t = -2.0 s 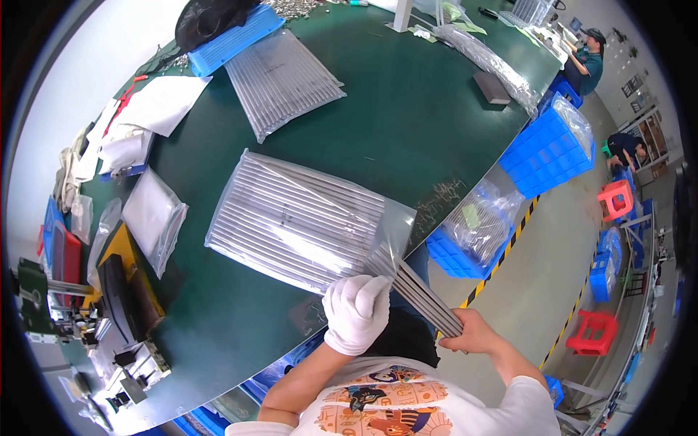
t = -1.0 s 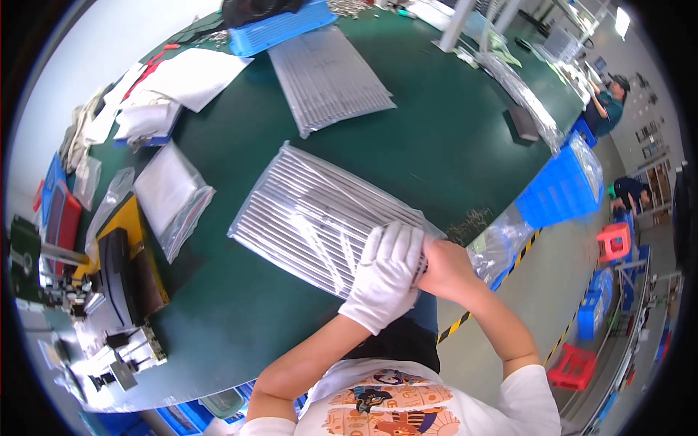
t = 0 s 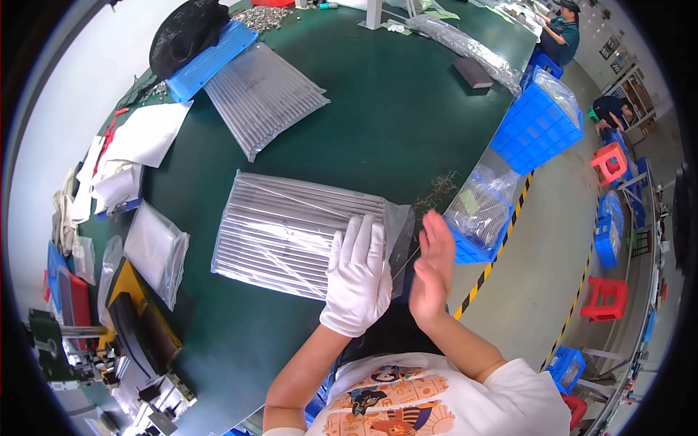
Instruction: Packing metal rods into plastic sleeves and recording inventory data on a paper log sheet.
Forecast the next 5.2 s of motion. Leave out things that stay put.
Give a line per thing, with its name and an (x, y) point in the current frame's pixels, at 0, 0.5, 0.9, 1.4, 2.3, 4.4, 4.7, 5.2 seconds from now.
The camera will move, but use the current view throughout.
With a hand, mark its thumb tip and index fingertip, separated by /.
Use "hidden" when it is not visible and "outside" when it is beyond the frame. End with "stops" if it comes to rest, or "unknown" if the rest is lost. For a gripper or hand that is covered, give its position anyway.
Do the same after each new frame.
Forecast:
left hand: (384, 270)/(379, 227) (365, 275)/(345, 227) (342, 236)/(333, 200) (282, 200)/(279, 186) (270, 208)/(272, 197) (253, 199)/(242, 185) (258, 195)/(249, 174) (296, 245)/(283, 208)
right hand: (419, 268)/(429, 214) (398, 278)/(398, 232) (393, 244)/(387, 232) (390, 251)/(388, 232) (399, 245)/(396, 233) (380, 222)/(366, 197) (369, 226)/(367, 192) (323, 280)/(329, 224)

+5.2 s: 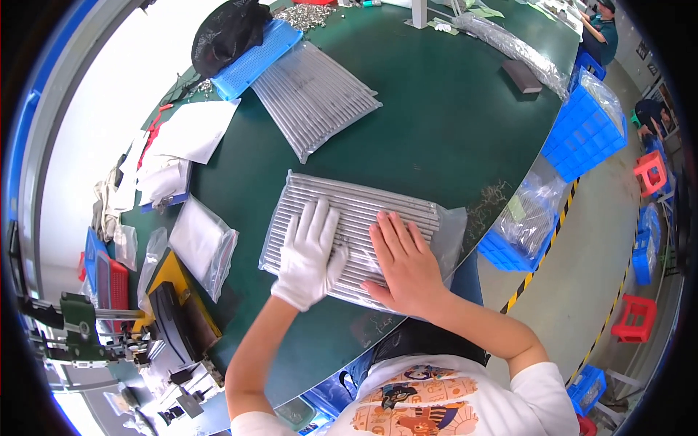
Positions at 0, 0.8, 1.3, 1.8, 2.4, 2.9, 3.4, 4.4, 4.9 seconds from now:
clear plastic sleeve of metal rods: (354, 240) (359, 245) (356, 243) (349, 237) (352, 240) (347, 255) (348, 257) (296, 241) (298, 254)
left hand: (342, 247)/(332, 211) (323, 216)/(309, 187) (312, 275)/(283, 248) (437, 295)/(438, 277) (434, 299)/(419, 308) (376, 346)/(367, 351) (362, 341)/(360, 340) (290, 300)/(290, 313) (298, 318)/(297, 329)
right hand: (366, 283)/(377, 229) (382, 278)/(393, 227) (442, 217)/(449, 198) (449, 211)/(456, 204) (458, 245)/(442, 236) (437, 289)/(434, 290) (427, 299)/(422, 292) (354, 278)/(363, 276) (356, 292)/(361, 288)

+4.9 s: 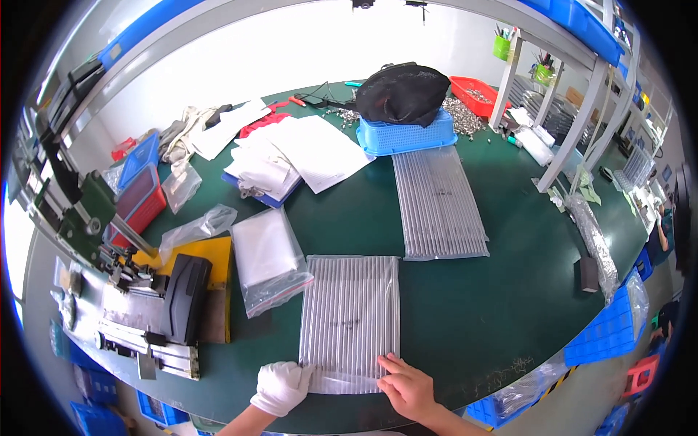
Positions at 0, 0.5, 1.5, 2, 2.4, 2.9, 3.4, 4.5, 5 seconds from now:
clear plastic sleeve of metal rods: (350, 323) (360, 247) (362, 227) (378, 219) hidden hidden hidden hidden hidden
left hand: (312, 370)/(304, 377) (331, 277)/(322, 286) (397, 269)/(385, 238) (377, 243)/(373, 221) (371, 231)/(364, 219) (501, 261)/(499, 247) (592, 332)/(594, 322) (591, 424)/(588, 416) (596, 416)/(595, 409)
right hand: (380, 381)/(386, 380) (394, 291)/(398, 290) (407, 269)/(413, 250) (396, 287)/(411, 266) (386, 363)/(423, 341) (390, 358)/(415, 329) outside outside unknown

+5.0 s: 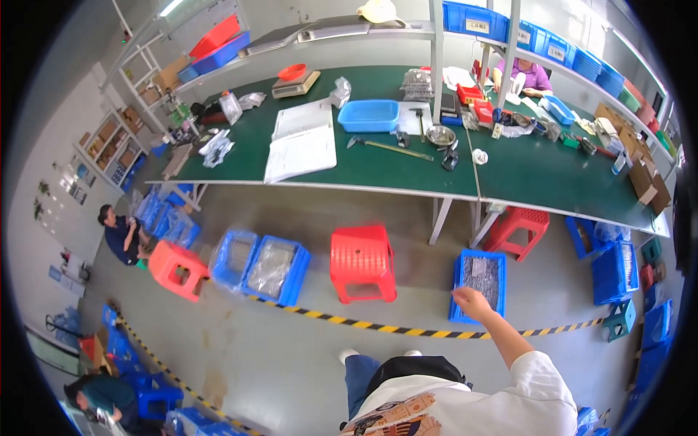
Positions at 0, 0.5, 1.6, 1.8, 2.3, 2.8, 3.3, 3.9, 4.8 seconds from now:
light blue plastic basket: (369, 116) (369, 116) (413, 131) (494, 164) (495, 154) hidden hidden (491, 159) (491, 159)
long digital caliper: (387, 147) (387, 147) (387, 147) (387, 147) (387, 147) (387, 147) (387, 147) (358, 118) (352, 118)
left hand: (293, 415)/(289, 416) (258, 266)/(256, 272) (305, 183)/(306, 179) (314, 171)/(313, 166) (316, 172)/(316, 166) (335, 152)/(334, 157) (340, 147)/(339, 153) (336, 153)/(332, 159) (334, 154)/(331, 160)
right hand: (453, 299)/(452, 294) (428, 300)/(428, 305) (460, 152)/(459, 155) (520, 203)/(517, 207) (509, 180)/(523, 175) (430, 169)/(436, 166) (430, 182)/(434, 186) (378, 146)/(381, 147) (408, 153)/(416, 146)

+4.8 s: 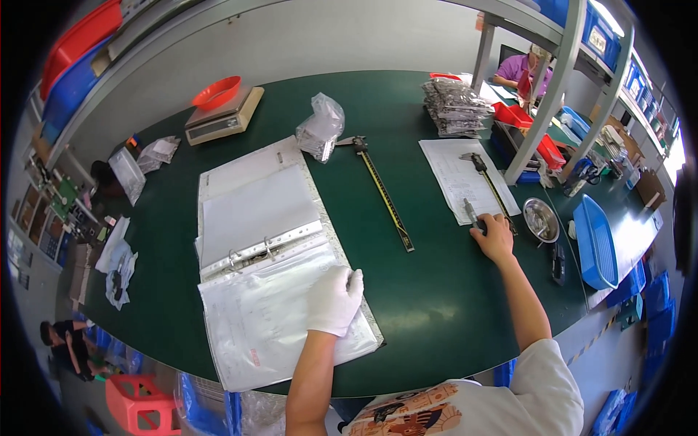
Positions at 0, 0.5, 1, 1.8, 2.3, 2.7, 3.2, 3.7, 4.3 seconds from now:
black micrometer: (478, 221) (405, 179) stops
shorter digital caliper: (492, 187) (492, 187) (491, 178) (491, 182) (478, 177) hidden hidden hidden (487, 190)
stack of paper log sheets: (467, 179) (467, 179) (467, 179) (470, 178) (452, 172) (457, 181) (468, 227) (493, 238) (430, 287)
left hand: (359, 273)/(351, 283) (365, 278)/(354, 288) (352, 278)/(344, 284) (452, 210)/(444, 220) (428, 196)/(425, 195) (431, 237)/(424, 230) (419, 330)/(416, 332) (445, 297)/(440, 292) (390, 327)/(382, 315)
right hand: (472, 232)/(481, 217) (399, 191)/(407, 180) (476, 201)/(487, 191) (475, 206)/(479, 203) (475, 198)/(476, 197) (487, 173)/(495, 155) (513, 200)/(513, 175) (530, 234)/(522, 222) (501, 289)/(502, 272)

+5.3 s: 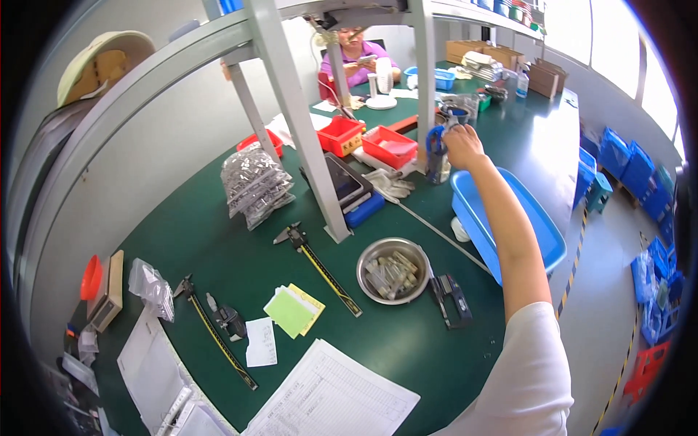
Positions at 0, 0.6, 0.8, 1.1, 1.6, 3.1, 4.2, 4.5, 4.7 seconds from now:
stack of paper log sheets: (333, 401) (338, 404) (336, 407) (333, 408) (322, 413) stops
black pen: hidden hidden (496, 96) (497, 142) outside outside stops
right hand: (451, 149)/(446, 143) (493, 106)/(493, 104) (504, 108)/(505, 102) (496, 159)/(499, 153) outside outside stops

